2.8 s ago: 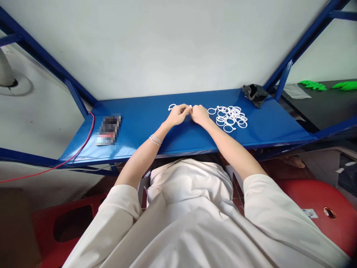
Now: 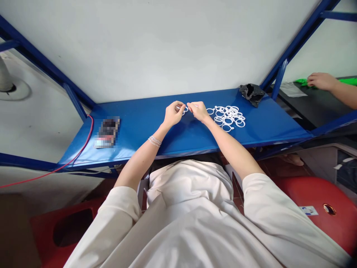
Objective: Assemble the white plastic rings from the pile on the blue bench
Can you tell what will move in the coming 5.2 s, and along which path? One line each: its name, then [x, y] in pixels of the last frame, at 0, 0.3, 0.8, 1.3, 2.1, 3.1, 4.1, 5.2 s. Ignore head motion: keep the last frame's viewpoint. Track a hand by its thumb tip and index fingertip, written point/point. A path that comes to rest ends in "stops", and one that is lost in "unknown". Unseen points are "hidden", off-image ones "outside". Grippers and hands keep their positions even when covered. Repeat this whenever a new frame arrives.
white plastic ring: [210, 111] [210, 111] [210, 111] [200, 110] [186, 108] [188, 106] [182, 105] [179, 106]
left hand: [186, 105]/[183, 108] [185, 107]/[184, 108] [186, 112]/[185, 107] [179, 111]/[176, 108] [187, 106]/[185, 108] [188, 104]/[185, 111] [186, 109]/[182, 109] [179, 100]/[181, 103]
right hand: [184, 100]/[192, 111] [194, 89]/[200, 102] [181, 103]/[189, 113] [200, 107]/[203, 103] [186, 105]/[186, 108] [184, 104]/[187, 114] [181, 101]/[182, 108] [185, 114]/[184, 118]

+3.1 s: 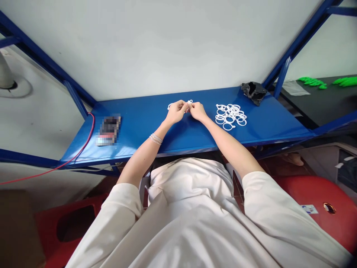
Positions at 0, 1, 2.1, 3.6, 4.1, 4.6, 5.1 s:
white plastic ring: [190, 104] [183, 103] [180, 103] [174, 105] [176, 101] hidden hidden
left hand: [190, 102]/[187, 109] [187, 107]/[184, 107] [180, 98]/[182, 101] [177, 93]/[171, 100] [181, 99]/[178, 98] [181, 107]/[179, 99] [180, 107]/[179, 101]
right hand: [186, 102]/[188, 112] [182, 99]/[184, 106] [187, 112]/[186, 116] [185, 115]/[185, 118] [185, 114]/[185, 117] [208, 107]/[217, 103] [208, 97]/[213, 96]

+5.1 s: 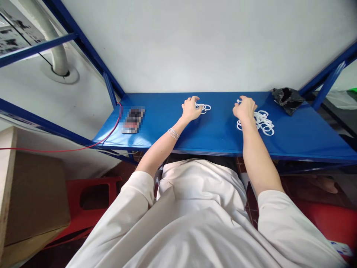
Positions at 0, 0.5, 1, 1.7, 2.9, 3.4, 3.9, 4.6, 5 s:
white plastic ring: [239, 103] [211, 103] [210, 108] hidden [207, 103] [208, 104] [202, 106] [197, 105] [192, 106]
left hand: [200, 106]/[200, 100] [211, 111]/[211, 106] [211, 108]/[210, 108] [215, 97]/[201, 111] [213, 100]/[211, 99] [212, 98]/[212, 100] [206, 94]/[206, 102] [200, 88]/[198, 103] [191, 88]/[188, 100]
right hand: [231, 99]/[237, 99] [205, 104]/[210, 101] [204, 104]/[212, 105] [204, 104]/[208, 112] [202, 105]/[206, 107] [201, 106]/[208, 112] [199, 110]/[207, 117] [199, 113]/[206, 119] [200, 114]/[206, 120]

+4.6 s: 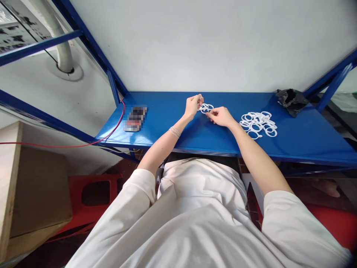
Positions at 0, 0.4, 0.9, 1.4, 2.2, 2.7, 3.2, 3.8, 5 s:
white plastic ring: hidden hidden hidden hidden [214, 110] [210, 108] [211, 106] [207, 103] hidden
left hand: [204, 88]/[201, 103] [194, 88]/[190, 100] [201, 101]/[201, 102] [200, 104]/[200, 104] [214, 107]/[212, 108] [213, 103]/[205, 109] [211, 93]/[202, 106] [214, 98]/[211, 101] unknown
right hand: [202, 113]/[208, 119] [202, 114]/[208, 120] [208, 111]/[210, 114] [240, 115]/[242, 108] [212, 106]/[210, 100] [205, 103]/[210, 108] [204, 102]/[214, 110] [204, 104]/[207, 108] [204, 114]/[204, 116]

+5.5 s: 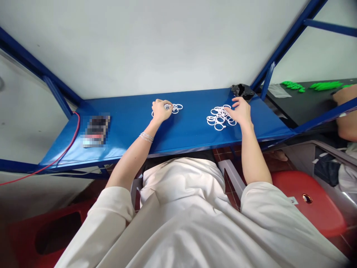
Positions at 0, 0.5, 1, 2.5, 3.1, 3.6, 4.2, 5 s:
white plastic ring: [227, 107] [221, 103] [176, 101] [170, 103] [166, 110] hidden hidden hidden
white plastic ring: hidden hidden hidden hidden hidden hidden [211, 101] [181, 104]
left hand: [172, 107]/[171, 106] [173, 105]/[173, 104] [177, 96]/[172, 104] [173, 93]/[173, 97] [162, 90]/[164, 103] [170, 98]/[169, 105] [171, 104]/[171, 104] [179, 103]/[176, 103]
right hand: [224, 108]/[228, 101] [222, 102]/[222, 102] [170, 99]/[176, 100] [166, 103]/[171, 102] [168, 106]/[171, 106] [173, 109]/[172, 109] [207, 106]/[205, 103] [177, 103]/[179, 102]

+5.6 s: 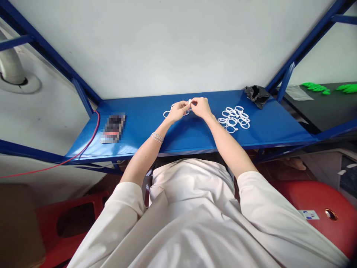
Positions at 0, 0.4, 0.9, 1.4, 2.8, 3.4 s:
white plastic ring: [190, 104] [189, 103] [182, 101] [181, 103] [176, 105] hidden
right hand: [190, 104]/[188, 106] [187, 103]/[186, 109] [179, 100]/[185, 107] [175, 105]/[183, 109] [177, 111]/[183, 115] [177, 111]/[183, 115]

